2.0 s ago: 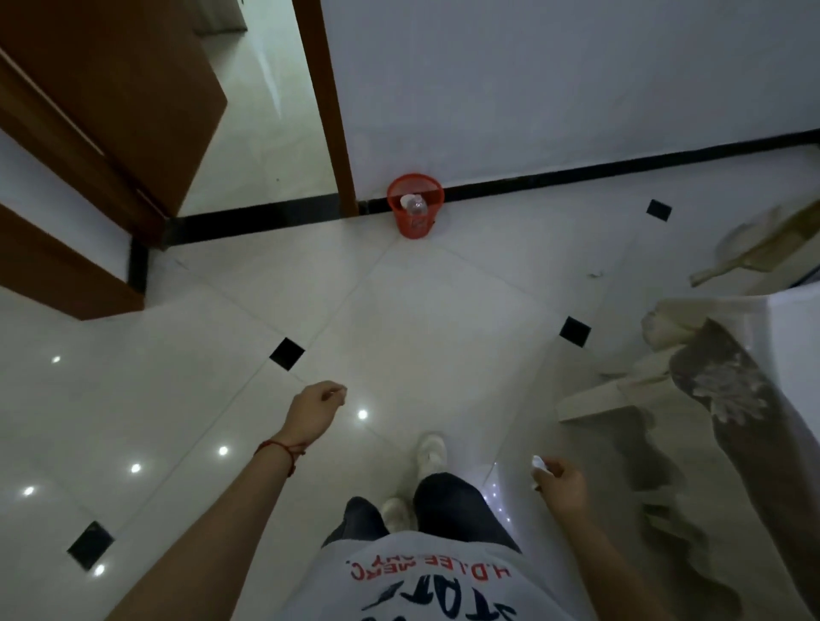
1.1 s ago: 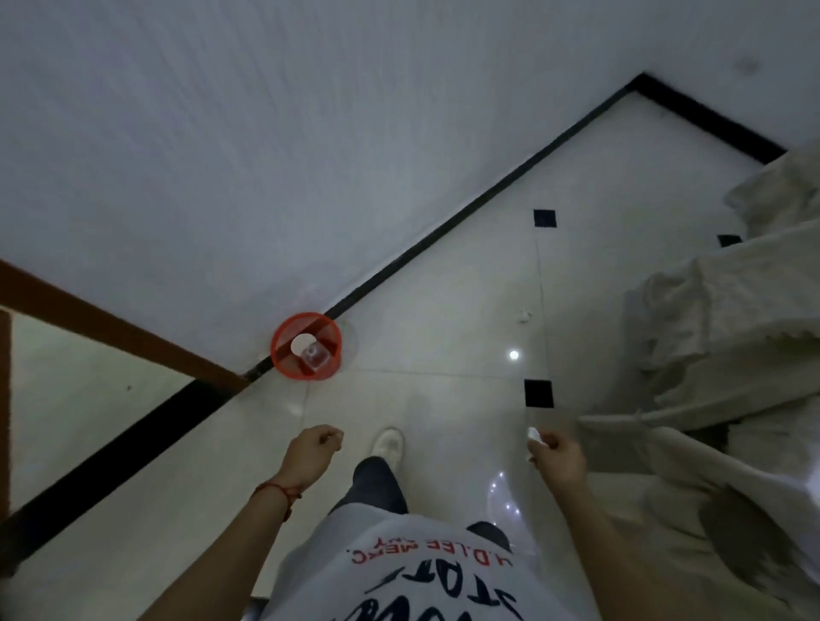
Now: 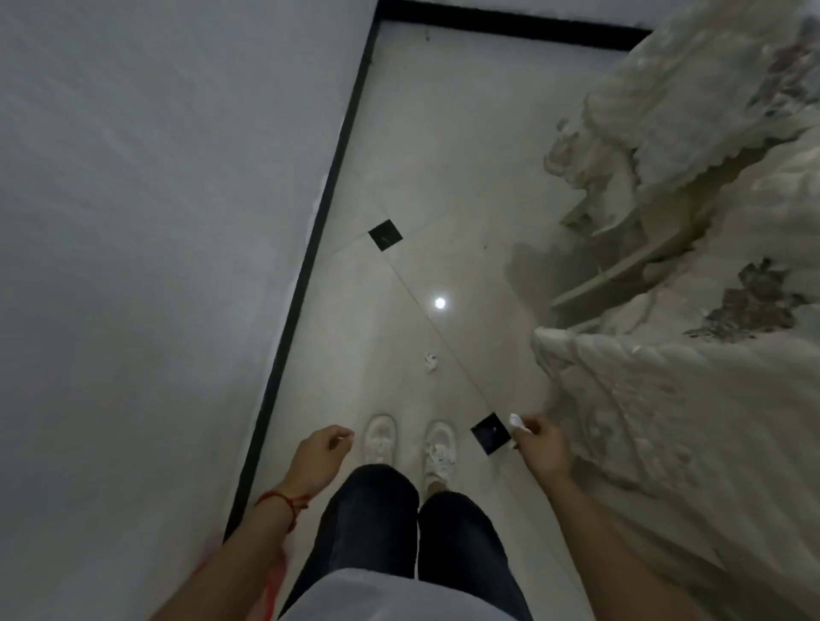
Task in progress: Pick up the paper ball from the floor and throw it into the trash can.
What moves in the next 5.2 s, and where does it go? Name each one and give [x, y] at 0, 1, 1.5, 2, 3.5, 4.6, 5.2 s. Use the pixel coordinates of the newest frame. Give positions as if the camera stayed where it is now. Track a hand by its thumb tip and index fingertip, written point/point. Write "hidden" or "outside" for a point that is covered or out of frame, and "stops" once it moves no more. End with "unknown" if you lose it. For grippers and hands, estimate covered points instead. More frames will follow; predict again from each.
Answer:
crumpled white paper ball: [518, 423] [477, 411] [479, 415] [463, 372] [295, 570] [245, 564] [245, 564]
crumpled white paper ball: [432, 362] [432, 362] [425, 364] [389, 348] outside outside hidden
left hand: [347, 440]/[353, 437] [433, 368]/[428, 346] [425, 361]/[423, 361] [390, 350]/[390, 347] outside outside outside
right hand: [512, 417]/[513, 429] [464, 387]/[463, 387] [462, 389]/[461, 390] [443, 344]/[444, 347] outside [230, 610]/[234, 603] [306, 571]/[312, 555]

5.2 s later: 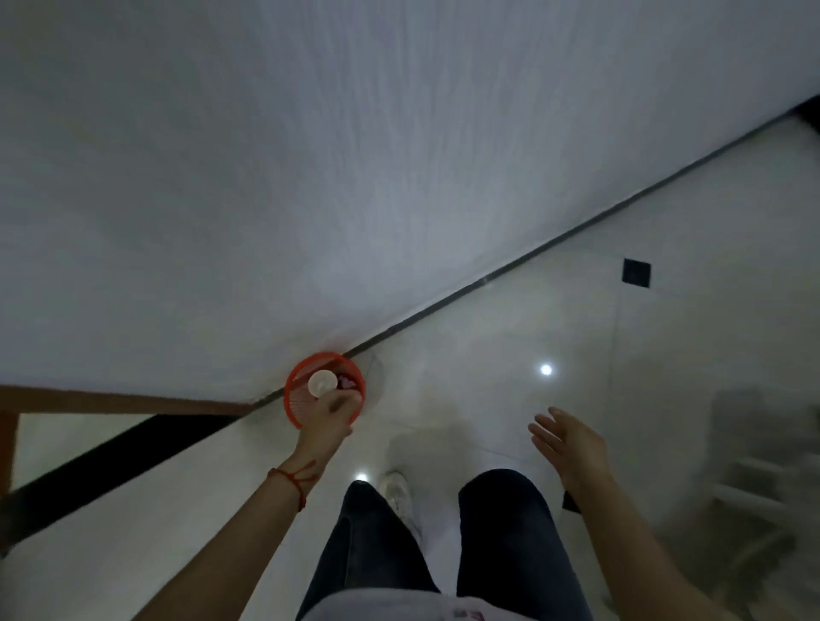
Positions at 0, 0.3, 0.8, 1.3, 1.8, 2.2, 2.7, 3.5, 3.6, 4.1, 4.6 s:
left hand: [359, 400]/[370, 403] [491, 395]/[497, 399] [659, 290]/[649, 294] outside outside outside outside outside outside outside outside
right hand: [551, 415]/[542, 412] [715, 487]/[692, 480] outside outside outside outside outside outside outside outside outside

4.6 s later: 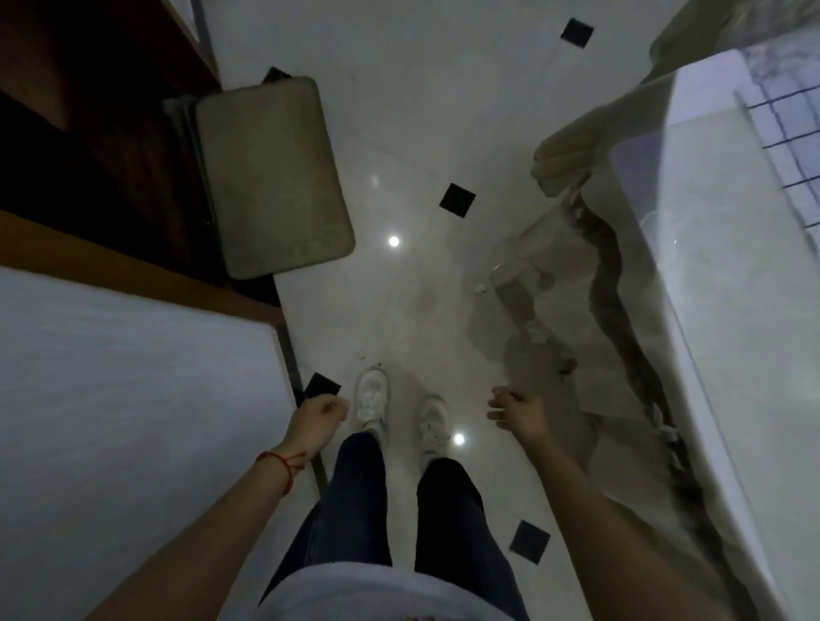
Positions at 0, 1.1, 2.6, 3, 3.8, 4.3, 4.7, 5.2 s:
larger crumpled white paper: [537, 332] [537, 332] [483, 338] [467, 334] [497, 383] [576, 538] outside outside
small white paper ball: [482, 289] [482, 289] [466, 307] [432, 322] [414, 367] [477, 424] [575, 559] outside
left hand: [342, 405]/[351, 404] [442, 326]/[441, 326] [463, 308]/[466, 304] [435, 323]/[433, 319] [416, 367]/[418, 367] [478, 424]/[479, 425] [572, 559]/[571, 552] outside
right hand: [497, 395]/[489, 393] [504, 350]/[508, 349] [484, 337]/[483, 333] [467, 337]/[467, 331] [495, 383]/[492, 380] [572, 537]/[572, 536] outside outside

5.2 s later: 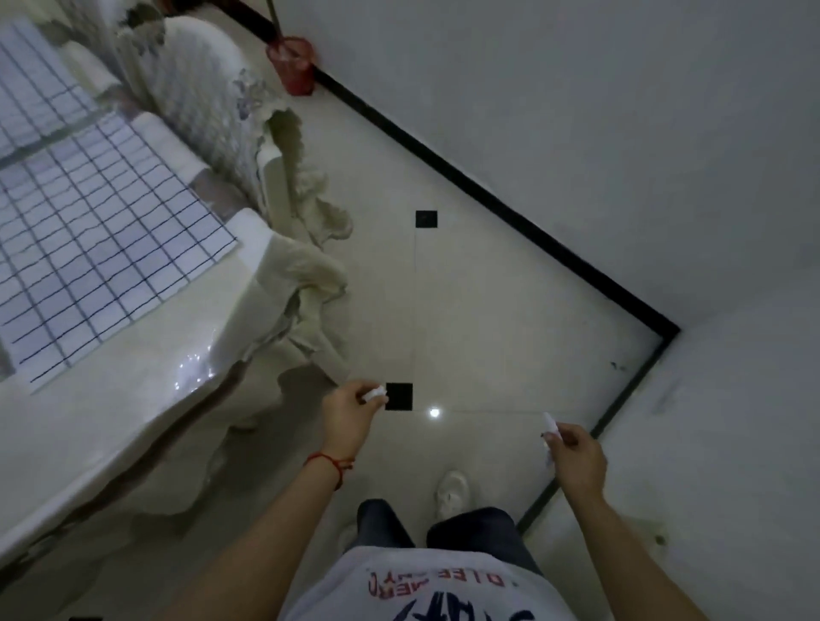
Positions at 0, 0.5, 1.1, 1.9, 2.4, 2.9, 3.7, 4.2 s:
larger crumpled white paper: [551, 429] [547, 263] [529, 117] [379, 11] outside outside outside [290, 30]
small white paper ball: [374, 394] [395, 287] [418, 103] [300, 44] outside outside outside [267, 29]
left hand: [383, 393]/[378, 389] [406, 284]/[400, 283] [424, 99]/[419, 101] [305, 44]/[305, 41] outside outside outside [267, 25]/[266, 30]
right hand: [550, 432]/[547, 437] [545, 264]/[544, 265] [528, 120]/[527, 120] [380, 12]/[379, 14] outside outside outside [288, 29]/[290, 32]

